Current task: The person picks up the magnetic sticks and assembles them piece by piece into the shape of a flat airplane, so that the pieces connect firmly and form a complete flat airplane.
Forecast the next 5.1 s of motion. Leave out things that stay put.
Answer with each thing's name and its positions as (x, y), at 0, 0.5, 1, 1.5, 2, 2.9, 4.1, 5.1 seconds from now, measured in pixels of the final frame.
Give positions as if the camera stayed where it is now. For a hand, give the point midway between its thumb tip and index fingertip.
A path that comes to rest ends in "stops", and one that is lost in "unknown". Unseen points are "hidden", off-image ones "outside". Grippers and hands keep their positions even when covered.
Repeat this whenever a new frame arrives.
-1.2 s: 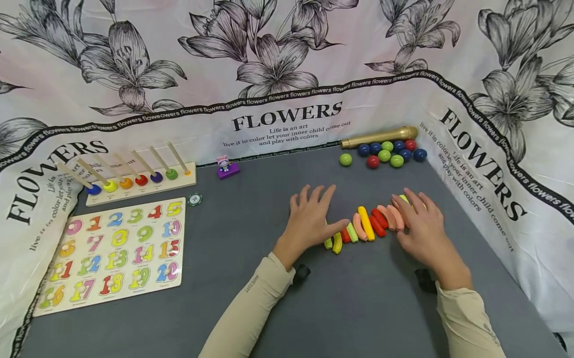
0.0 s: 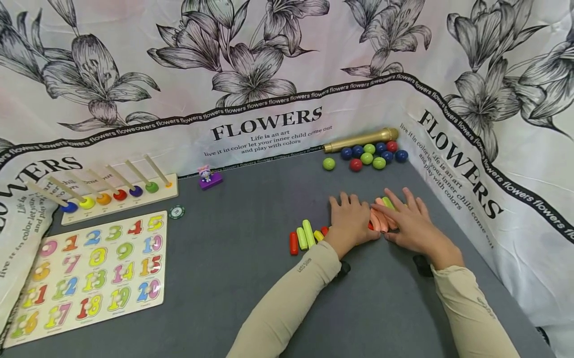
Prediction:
pink curved magnetic stick: (374, 219) (374, 205) (288, 188) (229, 217) (227, 225) (240, 230) (198, 245) (189, 246)
pink curved magnetic stick: (382, 219) (382, 219) (377, 218) hidden hidden (259, 222) (212, 222) (197, 220)
left hand: (376, 217) (375, 207) (296, 187) (247, 208) (240, 219) (256, 225) (209, 223) (194, 231)
right hand: (381, 219) (381, 217) (375, 218) (375, 209) (360, 199) (266, 226) (226, 221) (213, 215)

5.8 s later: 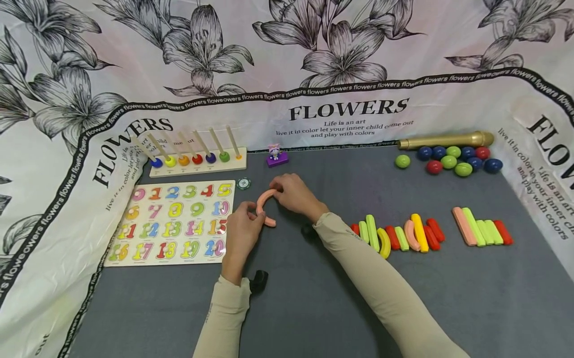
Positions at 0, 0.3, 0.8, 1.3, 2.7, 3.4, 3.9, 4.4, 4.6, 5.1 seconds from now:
short red magnetic stick: (393, 238) (393, 238) (393, 238) hidden (393, 235) (385, 218) (344, 202) (309, 194) (298, 193) (283, 189)
left hand: (264, 208) (264, 206) (268, 196) stops
right hand: (276, 190) (281, 190) (320, 195) (359, 204) (394, 235) (384, 220) (346, 203) (310, 196) (298, 194) (284, 191)

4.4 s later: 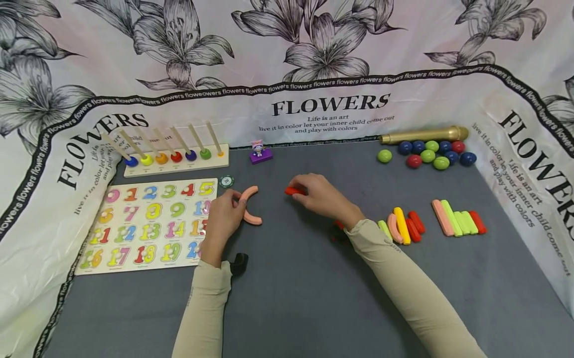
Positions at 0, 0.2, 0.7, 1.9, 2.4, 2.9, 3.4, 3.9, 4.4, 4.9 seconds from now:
short red magnetic stick: (294, 191) (283, 190) (267, 186) stops
short red magnetic stick: (339, 226) (339, 226) (339, 226) (339, 226) (339, 226) (339, 226) (340, 230) (320, 223) (282, 220) (268, 221)
right hand: (295, 193) (283, 191) (268, 188) (269, 187) (296, 184) (328, 201) (345, 228) (326, 226) (286, 223) (271, 222)

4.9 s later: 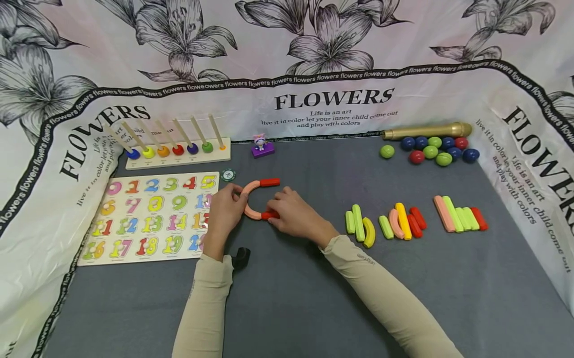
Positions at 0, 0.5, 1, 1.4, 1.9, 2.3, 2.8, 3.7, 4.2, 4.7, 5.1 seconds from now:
red magnetic ball: (416, 157) (416, 157) (416, 157) (416, 157) (416, 156) (416, 156) (416, 160) (340, 167) (298, 174) (288, 179) (287, 179)
left hand: (250, 191) (251, 192) (251, 193) (250, 193) (254, 187) (270, 180) (273, 183) stops
right hand: (273, 217) (276, 216) (294, 211) (325, 191) (393, 157) (416, 157) (417, 163) (343, 167) (300, 176) (289, 179) (289, 179)

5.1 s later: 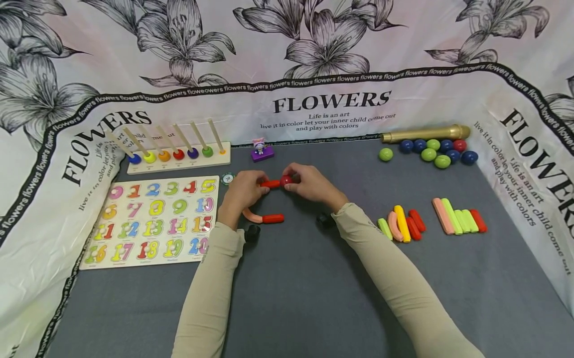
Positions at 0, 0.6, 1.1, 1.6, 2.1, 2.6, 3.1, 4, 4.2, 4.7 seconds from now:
red magnetic ball: (460, 145) (460, 145) (460, 145) (460, 145) (460, 145) (460, 145) (460, 145) (464, 136) (462, 134) (437, 143)
left hand: (274, 186) (273, 186) (275, 186) (279, 199) (283, 220) stops
right hand: (289, 182) (286, 185) (288, 184) (311, 172) (388, 148) (451, 136) (470, 141) (468, 134) (465, 129) (440, 136)

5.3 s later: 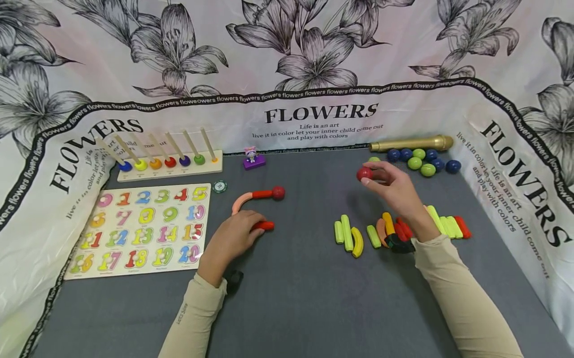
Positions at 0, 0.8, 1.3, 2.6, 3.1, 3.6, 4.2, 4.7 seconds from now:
red magnetic ball: (364, 175) (294, 213) (280, 222) stops
left hand: (271, 227) (270, 226) (271, 226) (271, 227) (274, 227) (276, 223) (270, 206) (266, 200)
right hand: (365, 172) (297, 214) (283, 223) (286, 223) (322, 215) (382, 211) (414, 212) (445, 213)

